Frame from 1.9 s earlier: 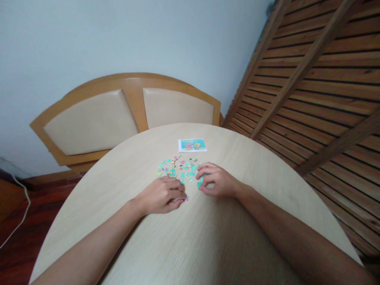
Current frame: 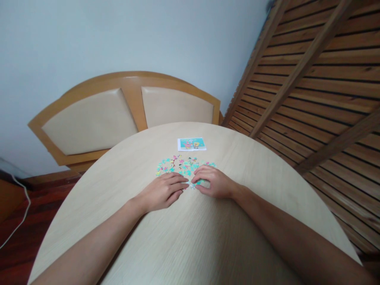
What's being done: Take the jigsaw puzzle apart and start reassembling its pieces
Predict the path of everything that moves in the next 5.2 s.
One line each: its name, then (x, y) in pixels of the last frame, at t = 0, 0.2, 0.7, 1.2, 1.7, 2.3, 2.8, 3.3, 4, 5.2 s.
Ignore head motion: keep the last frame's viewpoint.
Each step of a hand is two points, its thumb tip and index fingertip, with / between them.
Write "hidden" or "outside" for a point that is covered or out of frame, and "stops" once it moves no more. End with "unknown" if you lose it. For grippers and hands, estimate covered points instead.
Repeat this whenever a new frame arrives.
left hand: (182, 192)/(190, 188) (183, 192)/(190, 188) (182, 190)/(190, 188) (181, 192)/(192, 191) (180, 191)/(189, 190) (182, 193)/(187, 194) stops
right hand: (197, 186)/(193, 185) (195, 187)/(192, 185) (198, 181)/(188, 181) (193, 189)/(191, 188) (196, 191)/(197, 194) (196, 193)/(188, 193) (194, 185)/(188, 184) (192, 182)/(189, 177) stops

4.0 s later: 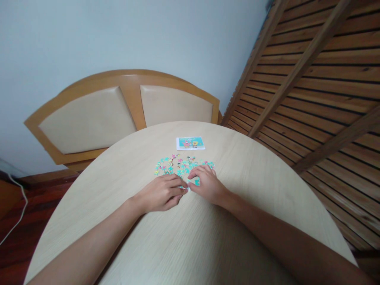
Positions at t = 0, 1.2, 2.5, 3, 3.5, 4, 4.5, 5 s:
right hand: (189, 184)/(189, 180) (189, 181)/(189, 179) (189, 179)/(189, 180) (189, 179)/(188, 180) (189, 181)/(188, 183) (208, 163)/(206, 165) (201, 179)/(201, 174) (198, 172)/(195, 167)

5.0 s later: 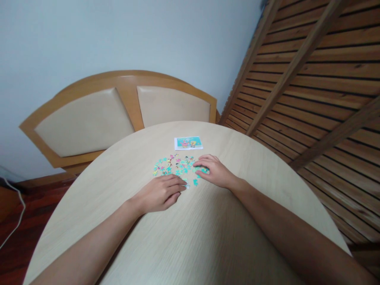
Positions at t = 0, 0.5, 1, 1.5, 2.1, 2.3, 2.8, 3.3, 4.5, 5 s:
multicolored puzzle piece: hidden hidden hidden hidden hidden hidden (194, 177) (194, 189) stops
right hand: (197, 172)/(193, 167) (194, 178)/(189, 165) (194, 174)/(190, 160) (193, 181)/(192, 177) (195, 180)/(196, 179) (197, 170)/(193, 165) (197, 180)/(194, 182) (195, 196)/(191, 188) (193, 196)/(195, 189) (193, 194)/(195, 188)

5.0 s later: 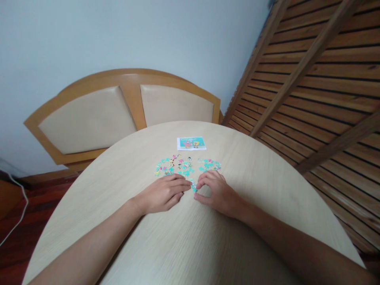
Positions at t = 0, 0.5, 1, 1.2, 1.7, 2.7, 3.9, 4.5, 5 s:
left hand: (181, 194)/(193, 190) (181, 196)/(196, 193) (182, 197)/(195, 194) (181, 197)/(194, 193) (186, 200)/(195, 197) (186, 203)/(195, 198) (184, 199)/(192, 195) stops
right hand: (195, 196)/(198, 190) (195, 196)/(199, 191) (196, 197)/(197, 197) (201, 191)/(201, 192) (208, 175)/(207, 166) (203, 179)/(199, 171) (217, 167)/(219, 164) (218, 164)/(217, 161) (215, 167)/(213, 166)

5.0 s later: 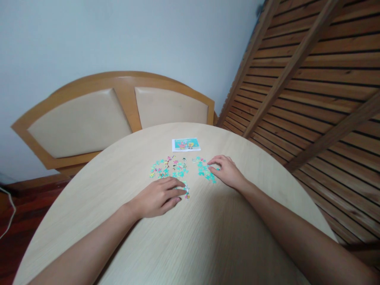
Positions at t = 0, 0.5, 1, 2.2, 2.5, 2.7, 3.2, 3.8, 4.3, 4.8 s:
turquoise and white puzzle piece: (209, 166) (208, 169) (193, 180) (190, 187) (192, 191) (193, 192) (191, 192) (189, 188) stops
right hand: (210, 167)/(208, 166) (210, 170)/(208, 168) (196, 180)/(192, 180) (194, 185)/(189, 186) (197, 192)/(191, 190) (198, 194)/(192, 193) (195, 192)/(187, 191) (190, 190)/(186, 191) (193, 183)/(188, 185) (194, 184)/(188, 187)

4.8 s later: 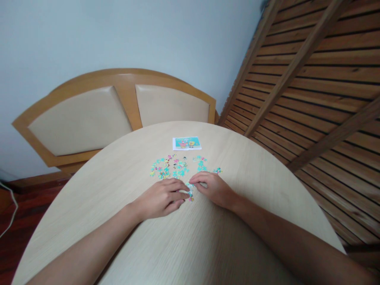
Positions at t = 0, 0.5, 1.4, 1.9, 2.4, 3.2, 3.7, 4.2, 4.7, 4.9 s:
turquoise and white puzzle piece: (191, 186) (190, 186) (192, 185) (191, 186) (192, 186) (191, 187) (192, 188) (193, 188) (194, 192) (196, 195)
right hand: (194, 183)/(189, 186) (193, 183)/(188, 185) (196, 186)/(193, 182) (194, 187)/(193, 184) (195, 187)/(192, 185) (197, 184)/(190, 187) (198, 184)/(190, 187) (199, 189)/(191, 188) (200, 192)/(190, 190) (205, 196)/(192, 197)

